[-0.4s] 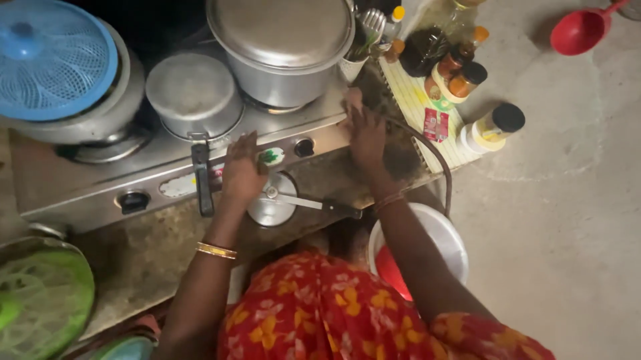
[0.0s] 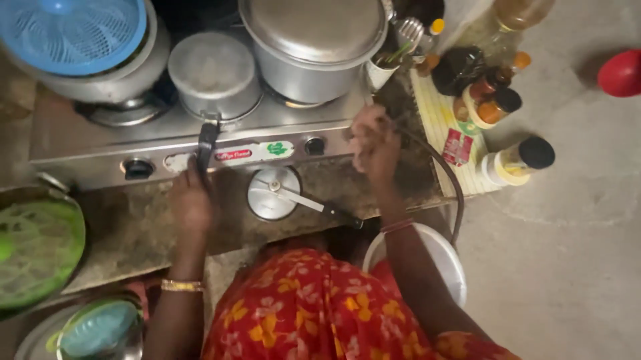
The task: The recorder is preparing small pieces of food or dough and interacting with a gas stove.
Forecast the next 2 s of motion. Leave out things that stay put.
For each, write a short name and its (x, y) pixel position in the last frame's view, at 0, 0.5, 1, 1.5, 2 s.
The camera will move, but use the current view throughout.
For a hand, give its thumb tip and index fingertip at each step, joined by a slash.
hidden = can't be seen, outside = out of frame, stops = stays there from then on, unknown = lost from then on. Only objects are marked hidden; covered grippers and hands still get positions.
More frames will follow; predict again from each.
pink wiping cloth: (367, 126) (292, 109) (240, 117) (197, 155) (226, 158)
small aluminium saucepan with black handle: (213, 78) (227, 37) stops
left hand: (208, 176)/(189, 154) (190, 119)/(176, 95) (230, 144)/(223, 122) (207, 166)/(203, 159) (208, 159)/(200, 147)
right hand: (368, 134)/(367, 123) (296, 135)/(286, 117) (250, 146)/(236, 136) (265, 152)/(258, 138) (235, 145)/(234, 139)

